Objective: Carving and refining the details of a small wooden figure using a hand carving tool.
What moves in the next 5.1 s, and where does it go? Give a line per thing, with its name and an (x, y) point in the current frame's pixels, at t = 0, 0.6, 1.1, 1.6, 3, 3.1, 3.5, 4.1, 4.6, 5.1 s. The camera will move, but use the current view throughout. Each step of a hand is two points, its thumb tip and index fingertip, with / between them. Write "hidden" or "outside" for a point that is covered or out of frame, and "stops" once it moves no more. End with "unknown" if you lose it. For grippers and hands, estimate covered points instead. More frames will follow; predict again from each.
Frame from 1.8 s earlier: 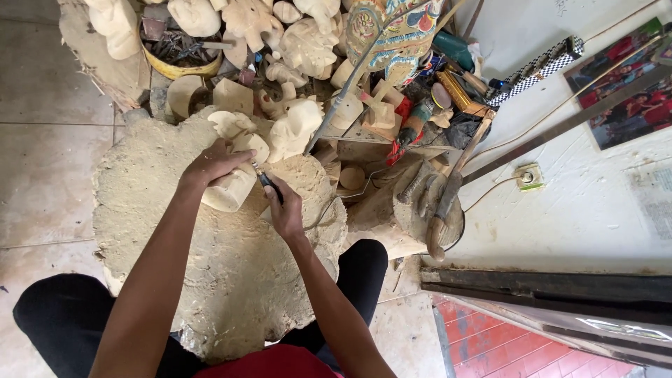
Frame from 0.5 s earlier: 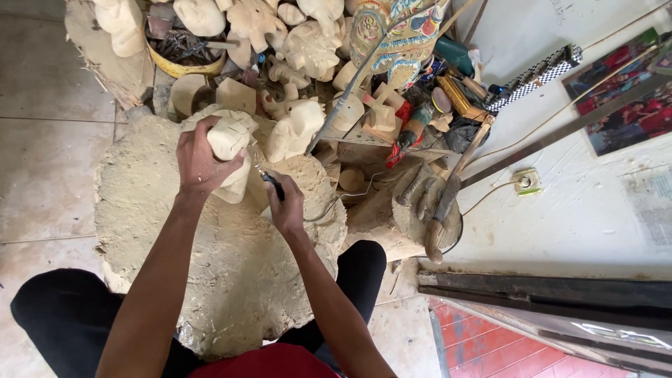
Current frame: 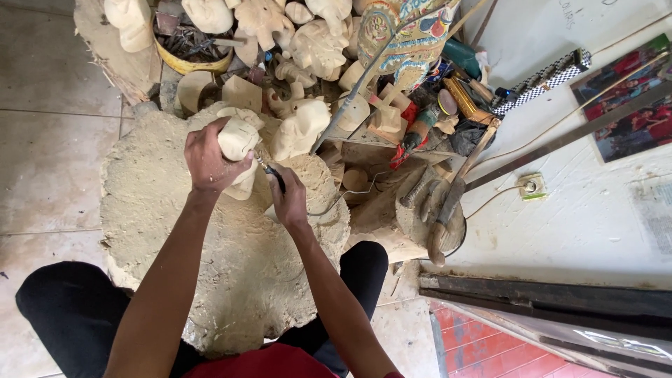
left hand: (249, 156)/(226, 119) (254, 135)/(231, 110) (259, 134)/(236, 117) (259, 133)/(234, 116) (264, 137)/(238, 116) (263, 138)/(237, 117) (264, 138)/(238, 117) (264, 138)/(237, 116) (263, 139)/(237, 117) (267, 144)/(242, 119)

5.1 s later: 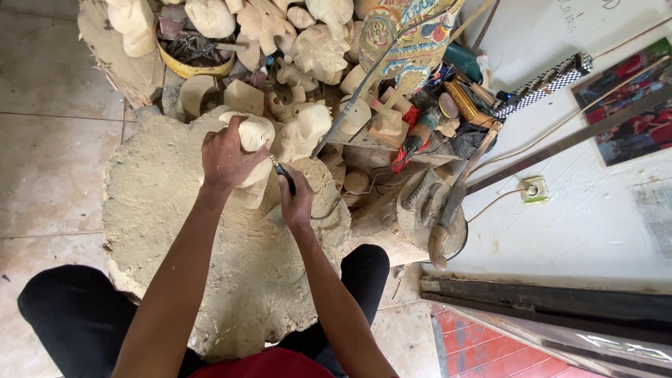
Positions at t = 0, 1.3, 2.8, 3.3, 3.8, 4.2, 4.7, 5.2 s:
black-handled carving knife: (280, 169) (276, 178) (274, 180) (275, 176) (275, 180) (271, 180) (274, 169) (270, 166)
left hand: (269, 148)/(244, 123) (262, 149)/(243, 124) (260, 145)/(240, 123) (260, 143)/(238, 121) (258, 146)/(238, 123) (259, 147)/(238, 123) (256, 143)/(238, 122) (251, 140)/(227, 119)
right hand: (282, 174)/(282, 167) (278, 182)/(276, 178) (273, 183)/(272, 179) (276, 181)/(275, 176) (275, 179)/(273, 173) (273, 182)/(271, 177) (274, 176)/(276, 169) (277, 174)/(278, 164)

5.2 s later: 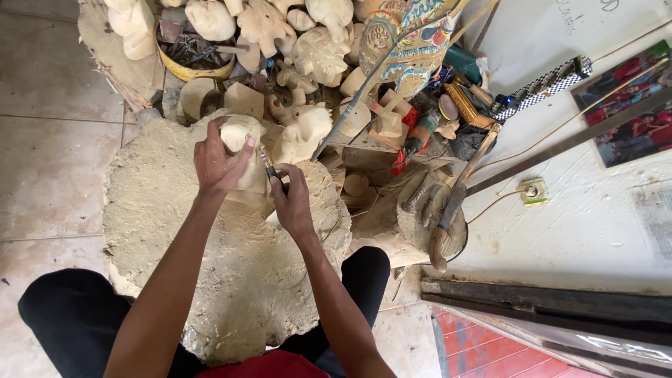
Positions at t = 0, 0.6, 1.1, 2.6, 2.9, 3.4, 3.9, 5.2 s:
pale wooden figure: (245, 152) (243, 150) (244, 148) (242, 151) (245, 152) (255, 155) (248, 153) (249, 106)
black-handled carving knife: (270, 170) (271, 167) (266, 166) (269, 167) (271, 172) (275, 172) (273, 173) (282, 125)
left hand: (251, 144)/(227, 123) (254, 153)/(235, 117) (258, 152)/(246, 121) (245, 132)/(246, 117) (254, 132)/(254, 118) (264, 135)/(266, 123) (257, 132)/(259, 118) (255, 81)/(257, 69)
right hand: (277, 178)/(278, 168) (276, 174)/(276, 167) (271, 173)/(271, 166) (275, 174)/(275, 165) (275, 178)/(276, 168) (277, 177)/(278, 170) (275, 179)/(276, 171) (283, 132)/(284, 124)

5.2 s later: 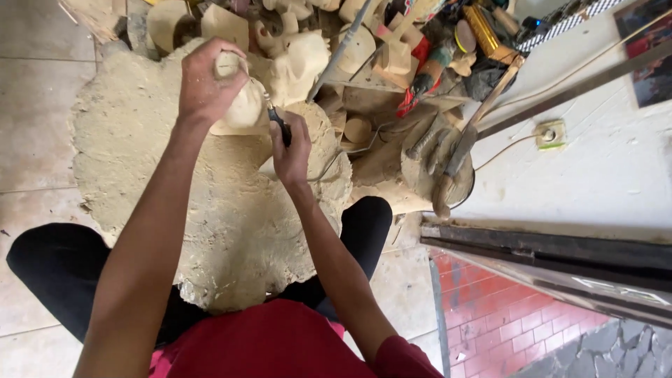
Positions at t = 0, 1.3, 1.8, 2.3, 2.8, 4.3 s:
pale wooden figure: (238, 97) (257, 155) (255, 159) stops
black-handled carving knife: (274, 116) (279, 168) (278, 171) stops
left hand: (243, 70)/(245, 57) (267, 137)/(271, 130) (264, 142)/(270, 134) (265, 141)/(271, 133) (266, 142)/(270, 135) (262, 142)/(266, 137)
right hand: (275, 123)/(277, 114) (279, 172)/(281, 167) (279, 174)/(280, 168) (280, 175)/(281, 169) (279, 177)/(281, 170) (278, 182)/(278, 172)

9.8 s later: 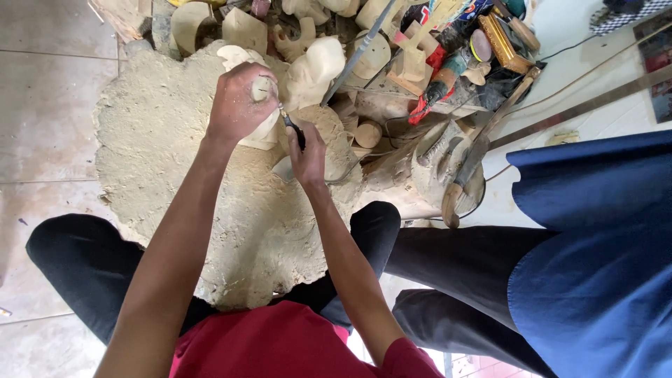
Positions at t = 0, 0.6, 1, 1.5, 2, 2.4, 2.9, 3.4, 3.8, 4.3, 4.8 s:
right hand: (291, 129)/(291, 125) (289, 131)/(288, 120) (290, 121)/(289, 109) (290, 123)/(290, 109) (289, 133)/(289, 126) (287, 133)/(287, 126) (288, 130)/(289, 123) stops

